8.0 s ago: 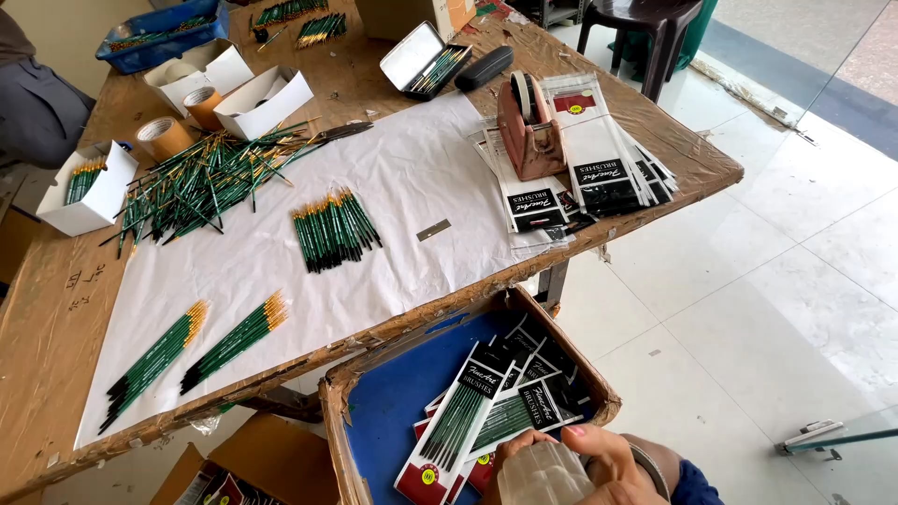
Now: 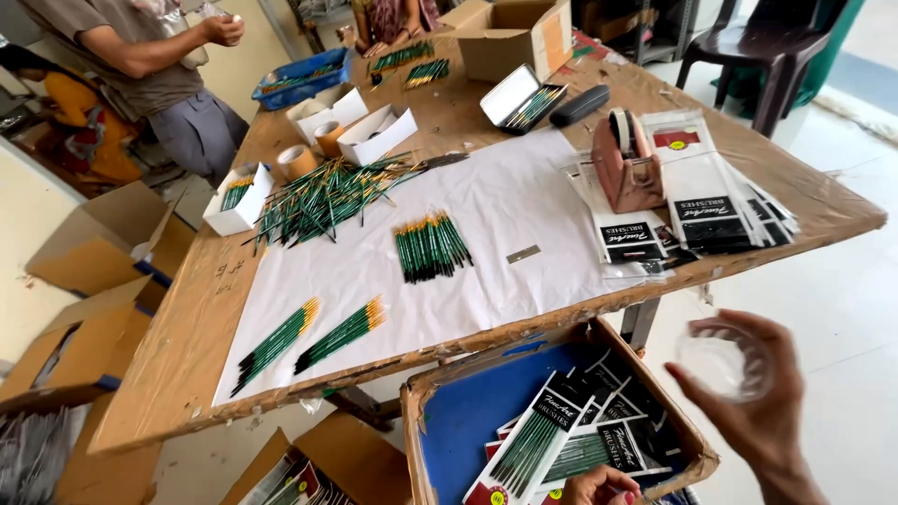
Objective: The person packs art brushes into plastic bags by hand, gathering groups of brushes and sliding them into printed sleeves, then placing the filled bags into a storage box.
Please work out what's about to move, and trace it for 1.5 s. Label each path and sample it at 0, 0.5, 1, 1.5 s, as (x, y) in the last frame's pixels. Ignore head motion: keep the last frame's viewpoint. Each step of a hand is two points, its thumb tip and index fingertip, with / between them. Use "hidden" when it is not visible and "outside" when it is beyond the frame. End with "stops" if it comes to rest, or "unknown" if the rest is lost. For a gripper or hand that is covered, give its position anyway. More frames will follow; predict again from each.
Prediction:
clear plastic cup: (724, 361) (788, 423) (771, 435) (726, 437)
blue tray with brown taped rim: (547, 428) (547, 428) (524, 474) (514, 479)
right hand: (670, 369)/(724, 313) (743, 414)/(800, 395) (744, 432)/(795, 413) (702, 434)/(750, 418)

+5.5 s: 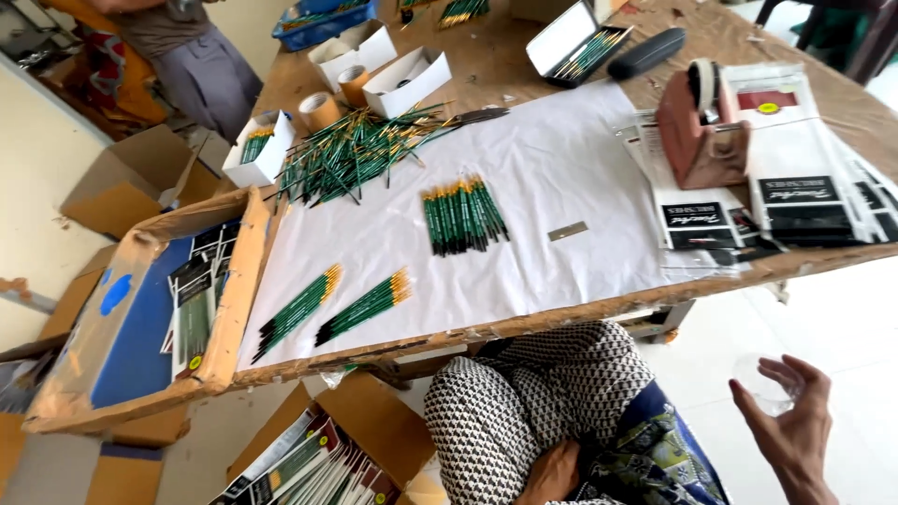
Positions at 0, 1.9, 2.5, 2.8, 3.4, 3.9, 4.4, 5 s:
clear plastic cup: (766, 384) (719, 398) (680, 374) (683, 376) (698, 392) (711, 396) (685, 416) (605, 424)
left hand: (569, 456)/(570, 444) (575, 423)/(553, 392) unknown
right hand: (733, 388)/(793, 365) (681, 401)/(730, 367) (653, 375)/(689, 344) (658, 383)/(693, 350) (670, 393)/(705, 363) (678, 403)/(715, 368) (655, 419)/(684, 381) (597, 421)/(590, 388)

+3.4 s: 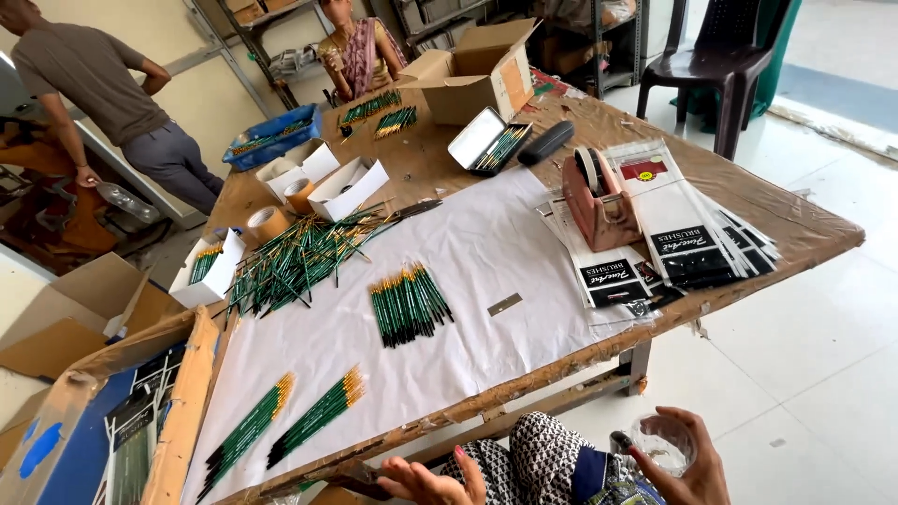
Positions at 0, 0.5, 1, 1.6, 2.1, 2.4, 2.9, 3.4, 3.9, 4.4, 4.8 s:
clear plastic cup: (661, 445) (671, 448) (653, 473) (574, 499) (576, 500) (570, 499) (565, 501) (571, 488) (580, 489) (589, 470) (574, 493)
right hand: (635, 451)/(661, 412) (643, 461)/(669, 417) (627, 482)/(645, 435) (568, 496)/(556, 460) (581, 488)/(556, 465) outside/(549, 471) outside/(552, 462) outside/(570, 454) (588, 482)/(581, 476) (591, 458)/(590, 458) (580, 480)/(581, 479)

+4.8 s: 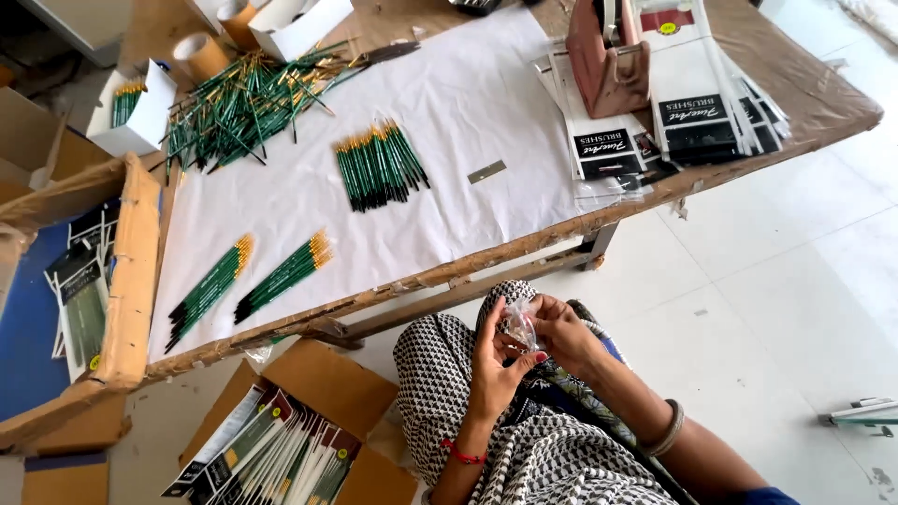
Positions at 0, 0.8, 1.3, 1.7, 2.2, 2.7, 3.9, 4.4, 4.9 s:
clear plastic cup: (519, 324) (507, 331) (525, 336) (538, 323) (536, 330) (533, 328) (576, 315) hidden hidden
left hand: (542, 355)/(505, 301) (507, 330)/(497, 318) (522, 331)/(519, 322) (540, 341)/(532, 313) (527, 326)/(527, 323) (534, 327)/(533, 323) (427, 268)/(417, 276) unknown
right hand: (525, 314)/(527, 314) (524, 365)/(505, 326) (533, 350)/(522, 321) (546, 319)/(544, 320) (541, 323)/(541, 325) (544, 322)/(546, 326) (578, 316)/(577, 313) unknown

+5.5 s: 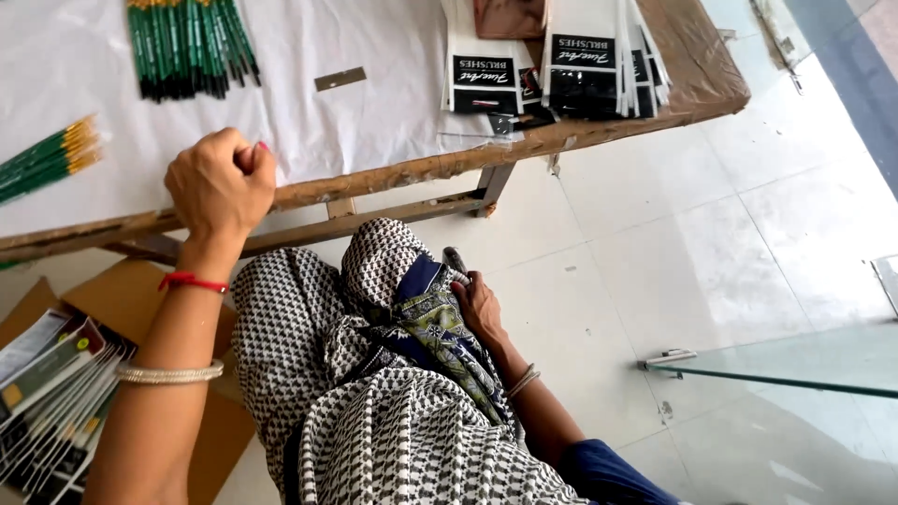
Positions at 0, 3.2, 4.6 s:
blue tray with brown taped rim: hidden (204, 377) (355, 339)
left hand: (261, 151)/(245, 176) outside (249, 396)/(252, 357)
right hand: (453, 285)/(466, 280) (310, 334)/(304, 320) (311, 447)/(284, 436)

